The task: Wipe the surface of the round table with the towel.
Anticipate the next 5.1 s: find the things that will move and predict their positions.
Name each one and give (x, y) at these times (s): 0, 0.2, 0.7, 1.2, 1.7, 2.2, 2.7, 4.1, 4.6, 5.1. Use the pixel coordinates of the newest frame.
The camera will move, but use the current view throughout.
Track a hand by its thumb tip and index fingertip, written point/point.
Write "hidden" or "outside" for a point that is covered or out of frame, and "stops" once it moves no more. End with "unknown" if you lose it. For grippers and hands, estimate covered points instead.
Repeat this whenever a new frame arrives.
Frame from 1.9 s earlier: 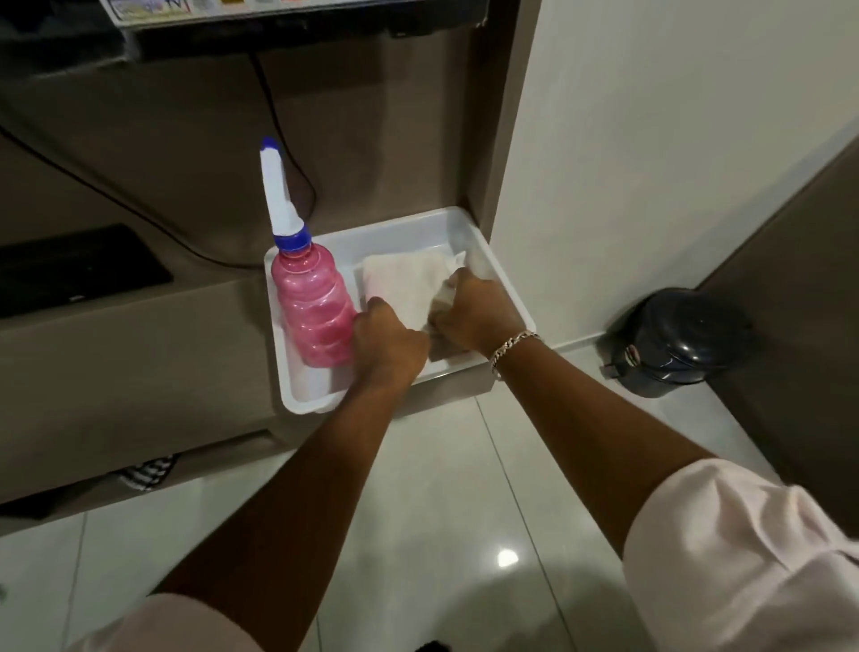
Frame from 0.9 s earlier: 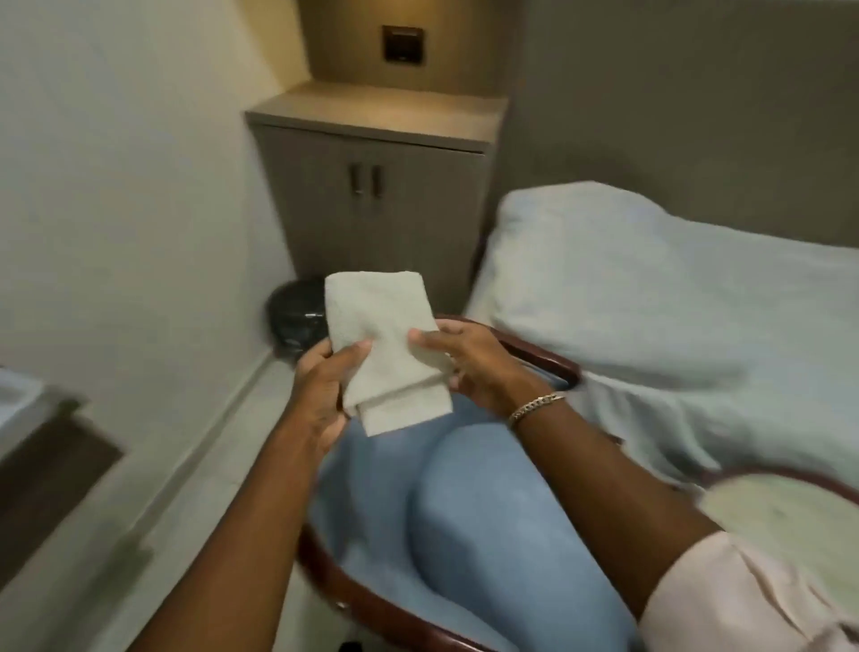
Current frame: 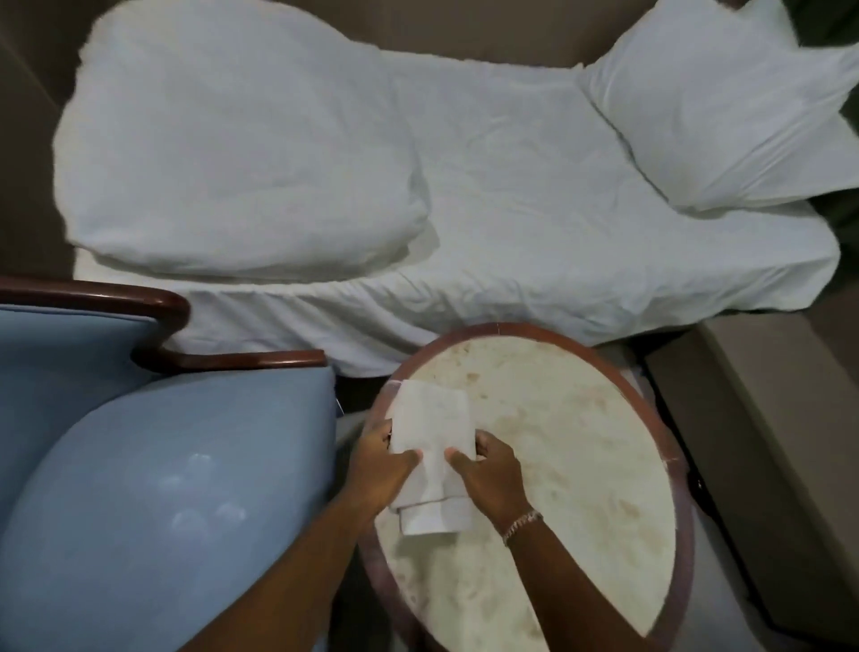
white folded towel: (432, 454) (464, 429) (561, 402) (554, 383) (577, 387) (617, 450) (538, 348) (646, 627) (549, 644) (432, 546)
left hand: (416, 452)/(408, 423) (429, 458)/(426, 419) (466, 423)/(441, 390) (476, 401)/(450, 365) (468, 401)/(450, 364) (467, 399)/(450, 363) (460, 418)/(441, 379) (455, 426)/(447, 383) (453, 465)/(443, 420) (464, 546)/(448, 493)
right hand: (446, 452)/(451, 447) (474, 428)/(496, 394) (545, 404)/(565, 385) (530, 382)/(545, 354) (556, 387)/(574, 363) (593, 444)/(619, 422) (519, 347)/(538, 325) (628, 593)/(673, 599) (521, 611)/(568, 606) (504, 536)/(506, 501)

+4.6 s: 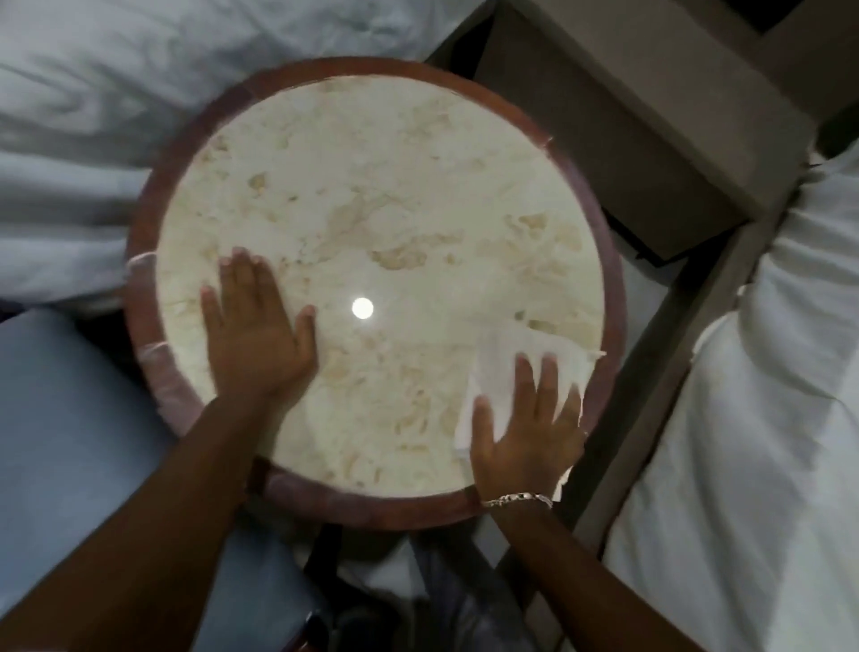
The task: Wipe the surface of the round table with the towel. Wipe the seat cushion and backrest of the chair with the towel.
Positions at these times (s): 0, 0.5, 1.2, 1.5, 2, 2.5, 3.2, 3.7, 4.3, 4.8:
white folded towel: (526, 407) (337, 420) (230, 381) (151, 251) (242, 379) (217, 394) (387, 472) (454, 440) outside outside
left hand: (307, 310)/(253, 264) (378, 389)/(319, 347) (267, 344)/(213, 313) (184, 209)/(130, 177) (294, 362)/(245, 315) (266, 370)/(205, 347) (297, 567)/(247, 545) outside unknown
right hand: (482, 400)/(524, 358) (419, 343)/(398, 304) (345, 312)/(352, 248) (341, 316)/(350, 251) (337, 310)/(346, 245) (340, 308)/(344, 243) (390, 550)/(319, 497) (478, 456)/(400, 439) outside outside

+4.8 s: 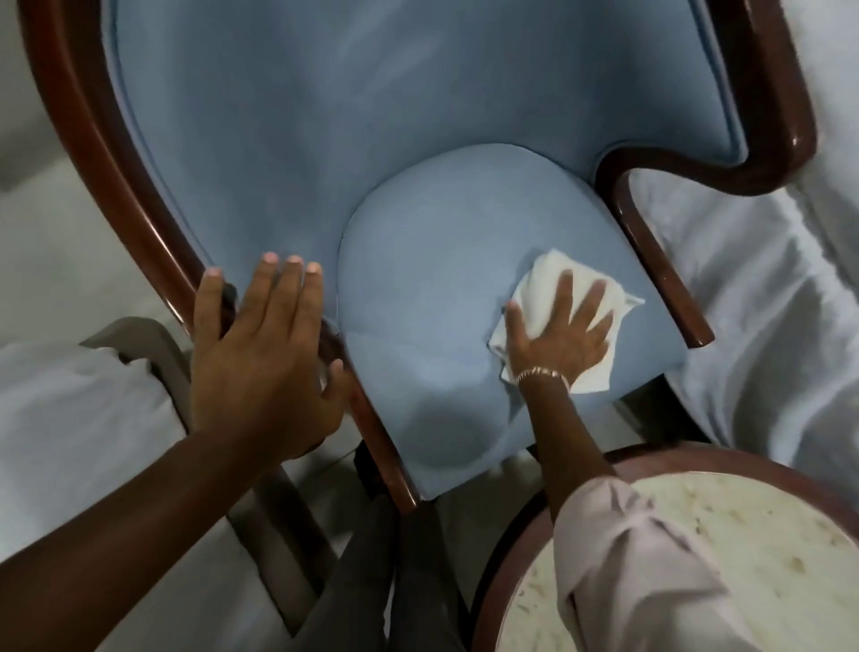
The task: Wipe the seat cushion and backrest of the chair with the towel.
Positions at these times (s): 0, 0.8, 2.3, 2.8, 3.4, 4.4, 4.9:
white folded towel: (564, 323) (460, 247) (440, 286) (302, 181) (328, 115) (394, 39) outside
left hand: (338, 355)/(299, 266) (334, 356)/(307, 273) (220, 132)/(192, 6) outside outside outside outside
right hand: (514, 303)/(570, 276) (399, 246)/(426, 201) (409, 265)/(440, 233) (298, 118)/(345, 123) (336, 66)/(387, 69) outside/(450, 13) outside

